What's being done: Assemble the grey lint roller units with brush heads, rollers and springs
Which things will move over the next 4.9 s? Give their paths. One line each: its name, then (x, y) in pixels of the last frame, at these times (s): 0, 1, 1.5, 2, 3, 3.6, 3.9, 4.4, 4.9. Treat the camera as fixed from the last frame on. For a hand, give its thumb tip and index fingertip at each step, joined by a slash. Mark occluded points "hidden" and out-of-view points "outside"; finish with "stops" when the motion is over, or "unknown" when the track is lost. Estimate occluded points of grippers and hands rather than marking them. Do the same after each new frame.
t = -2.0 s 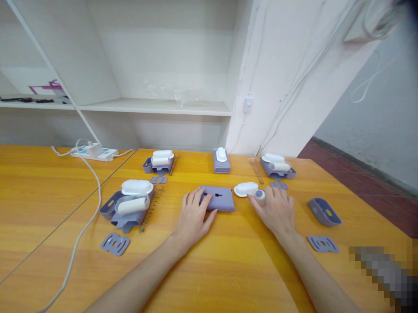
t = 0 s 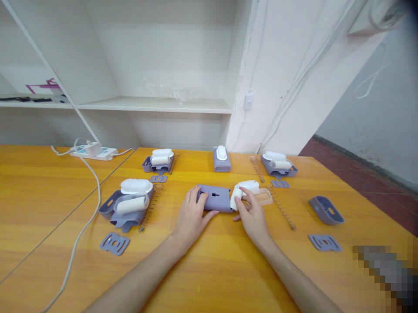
grey lint roller housing: (215, 198) (215, 198) (214, 198) (214, 198) (215, 199) (214, 198) (213, 198) (212, 197) (210, 191)
white roller: (235, 199) (235, 199) (233, 200) (232, 200) (233, 202) (231, 200) (231, 200) (230, 196) (228, 190)
left hand: (216, 211)/(210, 196) (215, 210)/(209, 196) (214, 210)/(209, 196) (214, 210)/(209, 196) (215, 211)/(209, 197) (215, 210)/(209, 197) (215, 210)/(208, 197) (212, 206)/(207, 193) (204, 202)/(201, 187)
right hand: (237, 198)/(240, 186) (235, 198)/(238, 188) (224, 212)/(232, 190) (225, 212)/(231, 191) (225, 214)/(229, 195) (226, 211)/(229, 190) (224, 211)/(228, 188) (223, 211)/(236, 216) (226, 210)/(237, 219)

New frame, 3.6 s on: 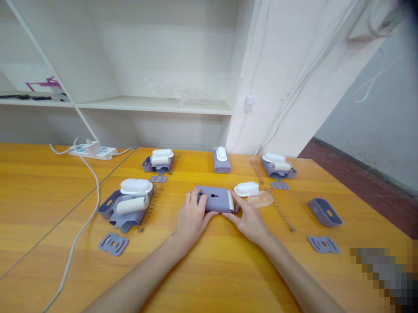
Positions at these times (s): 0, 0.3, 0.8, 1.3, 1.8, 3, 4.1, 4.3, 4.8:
grey lint roller housing: (214, 199) (213, 199) (212, 197) (210, 192) (209, 191) (209, 191) (209, 193) stops
white roller: (231, 201) (231, 201) (229, 197) (227, 191) stops
clear plastic cap: (261, 199) (261, 199) (261, 199) (261, 199) (261, 199) (250, 201) (234, 203) stops
left hand: (215, 211)/(209, 198) (215, 210)/(208, 197) (212, 207)/(207, 194) (204, 203)/(201, 187) (201, 203)/(199, 187) (201, 203)/(198, 187) (208, 205)/(199, 194) (208, 203)/(198, 189) (209, 203)/(200, 186)
right hand: (226, 212)/(229, 191) (224, 212)/(228, 189) (223, 212)/(236, 217) (225, 211)/(237, 220) (226, 210)/(237, 221) (243, 201)/(260, 186) (233, 211)/(234, 191) stops

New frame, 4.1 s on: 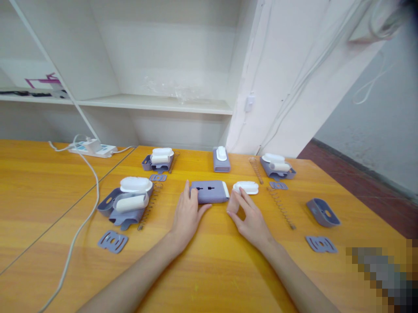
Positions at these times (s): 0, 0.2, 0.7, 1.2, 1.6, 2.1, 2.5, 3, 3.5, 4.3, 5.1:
grey lint roller housing: (208, 192) (208, 192) (209, 193) (213, 196) (213, 196) (213, 196) (213, 198) (212, 197) (213, 199) (212, 192) (212, 192)
white roller: (225, 190) (226, 190) (227, 190) (233, 197) (233, 197) (233, 197) (234, 200) (233, 199) (232, 201) (231, 191) (231, 191)
clear plastic cap: (234, 203) (234, 202) (235, 201) (236, 200) (237, 200) (237, 200) (236, 202) (235, 201) (234, 203) (233, 192) (233, 192)
left hand: (208, 203)/(199, 193) (208, 202)/(198, 188) (208, 202)/(200, 185) (210, 207)/(202, 187) (210, 206)/(202, 187) (210, 207)/(202, 187) (210, 209)/(203, 188) (209, 207)/(202, 188) (210, 210)/(203, 190) (202, 200)/(198, 211) (213, 214)/(207, 219)
right hand: (232, 210)/(234, 190) (232, 211)/(235, 189) (232, 209)/(235, 188) (234, 210)/(236, 188) (234, 210)/(238, 188) (234, 211)/(236, 190) (233, 212)/(234, 192) (232, 214)/(236, 191) (230, 215)/(232, 193) (235, 208)/(239, 216) (235, 207)/(239, 216)

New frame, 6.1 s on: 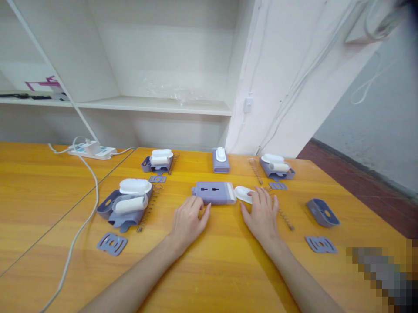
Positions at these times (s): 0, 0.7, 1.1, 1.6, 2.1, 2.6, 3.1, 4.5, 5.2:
grey lint roller housing: (212, 193) (218, 198) (219, 207) (220, 207) (220, 207) (221, 207) (220, 207) (220, 209) (221, 211)
white roller: (231, 192) (237, 198) hidden hidden hidden hidden hidden hidden hidden
clear plastic cap: (233, 193) (239, 199) hidden hidden hidden hidden hidden (239, 208) (241, 208)
white oval brush head: (245, 194) (253, 190) (229, 196) (220, 194) (220, 195) (221, 196) (220, 196) (220, 197) (222, 201)
left hand: (208, 206)/(203, 211) (210, 209)/(209, 197) (214, 213)/(215, 200) (214, 213)/(210, 195) (214, 213)/(212, 191) (213, 212)/(212, 194) (214, 211)/(206, 195) (214, 213)/(209, 194) (216, 218)/(210, 201)
right hand: (246, 202)/(249, 195) (250, 195)/(257, 186) (234, 205)/(231, 197) (235, 204)/(228, 194) (232, 204)/(227, 193) (231, 204)/(230, 192) (227, 209)/(231, 192) (226, 207)/(228, 196) (225, 214)/(230, 193)

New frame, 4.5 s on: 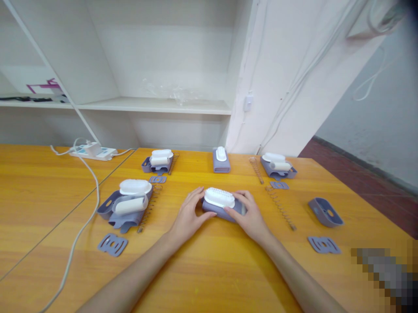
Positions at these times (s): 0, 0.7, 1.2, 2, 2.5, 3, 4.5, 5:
grey lint roller housing: (220, 210) (222, 212) (222, 212) (220, 212) (220, 210) (214, 199) (215, 205) (216, 202)
clear plastic cap: (240, 208) (242, 208) hidden hidden hidden (233, 195) (210, 181) (208, 180)
white oval brush head: (219, 197) (222, 201) (222, 201) (221, 202) (222, 200) (214, 190) (215, 196) (216, 194)
left hand: (214, 213)/(209, 194) (216, 219)/(210, 202) (213, 214)/(211, 201) (216, 220)/(210, 202) (216, 216)/(211, 198) (208, 204)/(202, 188) (200, 200)/(204, 194) (202, 202)/(205, 191)
right hand: (226, 207)/(229, 196) (225, 214)/(231, 193) (224, 219)/(226, 198) (222, 220)/(227, 200) (221, 217)/(228, 193) (236, 205)/(237, 202) (231, 216)/(226, 194) (233, 209)/(231, 192)

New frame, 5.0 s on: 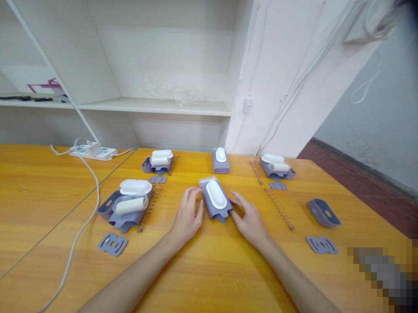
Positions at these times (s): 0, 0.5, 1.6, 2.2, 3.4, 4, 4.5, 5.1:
grey lint roller housing: (216, 203) (217, 203) (199, 186) stops
clear plastic cap: (208, 181) (204, 183) (193, 170) stops
white oval brush head: (216, 194) (217, 196) (199, 179) stops
metal coil spring: (280, 210) (280, 210) (285, 217) (235, 211) (215, 204) (219, 202) (219, 199) (231, 194)
grey slotted plate: (322, 245) (322, 245) (322, 245) (322, 245) (322, 245) (305, 226) (248, 193) (229, 196)
left hand: (202, 202)/(205, 191) (207, 207)/(208, 193) (194, 201)/(197, 186) (212, 215)/(212, 201) (216, 222)/(216, 218) (215, 222)/(218, 216) (213, 219)/(219, 212) (215, 220)/(223, 210)
right hand: (233, 210)/(230, 192) (235, 207)/(231, 195) (253, 199)/(254, 189) (244, 202)/(244, 193) (274, 197)/(299, 193) (270, 199)/(276, 193) (251, 201)/(250, 190) (237, 210)/(229, 193)

